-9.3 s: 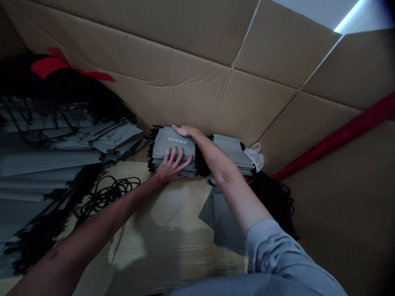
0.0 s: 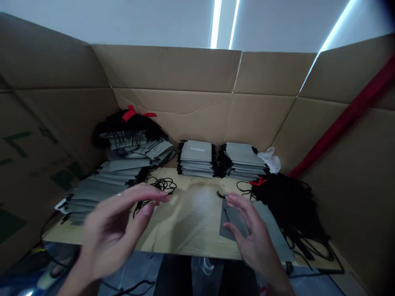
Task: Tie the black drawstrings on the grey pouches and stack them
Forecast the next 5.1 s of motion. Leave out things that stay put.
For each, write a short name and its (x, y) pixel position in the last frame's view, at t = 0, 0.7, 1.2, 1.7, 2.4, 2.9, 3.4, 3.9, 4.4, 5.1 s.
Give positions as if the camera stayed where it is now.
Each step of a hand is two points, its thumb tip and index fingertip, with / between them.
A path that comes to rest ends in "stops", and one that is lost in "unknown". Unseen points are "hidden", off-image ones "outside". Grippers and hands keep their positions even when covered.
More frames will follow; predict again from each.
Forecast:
small bunch of grey pouches: (114, 174) (114, 174) (114, 174) (116, 175) (120, 164) (140, 146) (247, 190) (251, 210) (252, 207) (251, 206)
right hand: (225, 219)/(229, 198) (208, 226)/(203, 216) (209, 224)/(204, 217) (213, 222)/(207, 216) (215, 225)/(210, 218) (214, 231)/(211, 217) (252, 198)/(255, 191) (249, 208)/(256, 201) (238, 214)/(237, 216) (241, 200)/(243, 206)

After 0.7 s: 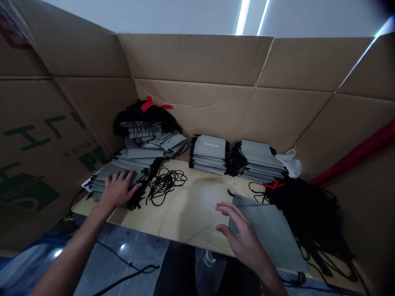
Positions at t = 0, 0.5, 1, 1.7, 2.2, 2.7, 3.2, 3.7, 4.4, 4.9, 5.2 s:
small bunch of grey pouches: (127, 167) (127, 167) (134, 162) (138, 151) (161, 134) (263, 191) (264, 213) (266, 210) (265, 209) (265, 203) (265, 203)
grey drawstring pouch: hidden hidden hidden hidden hidden hidden hidden hidden (249, 205) (236, 160) (222, 176)
left hand: (140, 182)/(136, 173) (137, 173)/(134, 166) (145, 167)/(147, 156) (139, 151)/(135, 143) (147, 133)/(142, 129) unknown
right hand: (219, 222)/(215, 212) (220, 221)/(215, 213) (224, 219)/(219, 212) (224, 222)/(220, 214) (223, 228)/(220, 214) (268, 201)/(271, 194) (263, 211)/(271, 205) (249, 215)/(247, 216) (255, 202)/(256, 208) (223, 170)/(217, 171) (235, 155)/(233, 151)

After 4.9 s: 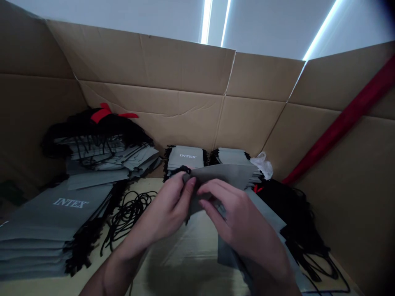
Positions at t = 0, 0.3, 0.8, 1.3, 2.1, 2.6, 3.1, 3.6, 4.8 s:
small bunch of grey pouches: (267, 217) (267, 217) (267, 217) (267, 217) (254, 222) (260, 220) (260, 222) (245, 221) (245, 221)
grey drawstring pouch: (217, 181) (203, 208) (200, 206) (184, 211) (185, 205) (187, 209) (187, 210) (187, 212) (146, 273)
grey drawstring pouch: hidden hidden hidden hidden hidden hidden hidden (243, 233) (243, 215)
left hand: (198, 180)/(196, 192) (196, 179)/(199, 180) (187, 172)/(190, 176) (168, 170)/(172, 170) (172, 173)/(171, 177) (174, 175)/(173, 179) (176, 177)/(175, 180) (181, 179)/(181, 182) (198, 197)/(201, 202)
right hand: (203, 197)/(196, 199) (216, 176)/(212, 171) (237, 167)/(234, 166) (229, 236)/(229, 219) (236, 217)/(240, 215) (247, 226)/(241, 202) (235, 223)/(231, 224) (224, 230)/(222, 234) (271, 198)/(280, 197)

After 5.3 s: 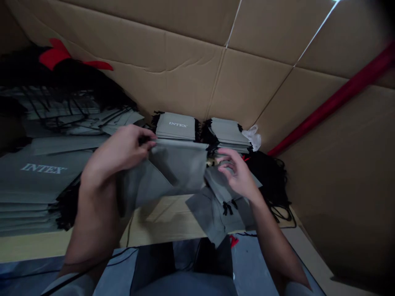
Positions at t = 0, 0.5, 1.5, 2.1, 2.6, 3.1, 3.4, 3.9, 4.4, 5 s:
grey drawstring pouch: (127, 196) (76, 186) (159, 227) (162, 209) (119, 218) (97, 204) (102, 201) (141, 210) (149, 211) (148, 210)
grey drawstring pouch: (175, 169) (160, 184) (172, 202) stops
grey drawstring pouch: (207, 215) (212, 221) (224, 198) (208, 172) (174, 162) (142, 107) (151, 124) stops
left hand: (156, 143)/(157, 145) (140, 159)/(153, 157) (215, 183)/(206, 185) (199, 157)/(186, 162) (173, 148)/(160, 157) (96, 96)/(116, 132) (100, 98)/(118, 131) (169, 135)/(162, 152) (183, 143)/(174, 156) (183, 140)/(174, 156)
right hand: (220, 168)/(216, 155) (204, 203)/(198, 206) (245, 183)/(251, 196) (249, 177)/(222, 172) (190, 152)/(195, 158) (140, 102)/(144, 102) (162, 136)/(162, 138) (245, 210)/(248, 208) (219, 198)/(219, 192) (210, 172)/(209, 173)

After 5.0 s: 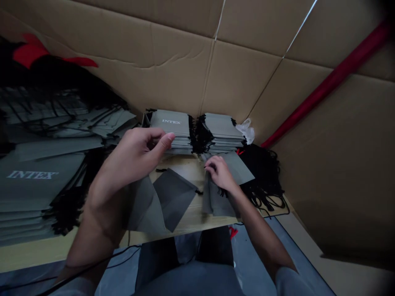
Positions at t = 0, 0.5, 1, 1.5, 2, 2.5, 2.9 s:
grey drawstring pouch: (145, 207) (156, 219) (155, 206) (157, 189) (157, 186) (154, 182) (151, 182)
grey drawstring pouch: (213, 185) (211, 169) (193, 162) (189, 144) (189, 143) (184, 140) (181, 139)
left hand: (176, 136)/(168, 153) (207, 164)/(204, 141) (184, 138)/(184, 135) (170, 125)/(169, 123) (162, 124)/(154, 115) (154, 118)/(148, 112) (152, 116)/(146, 110)
right hand: (206, 167)/(205, 168) (200, 133)/(204, 135) (197, 130)/(198, 118) (216, 137)/(220, 135) (225, 128)/(230, 123) (235, 124)/(236, 118) (236, 122)/(240, 119)

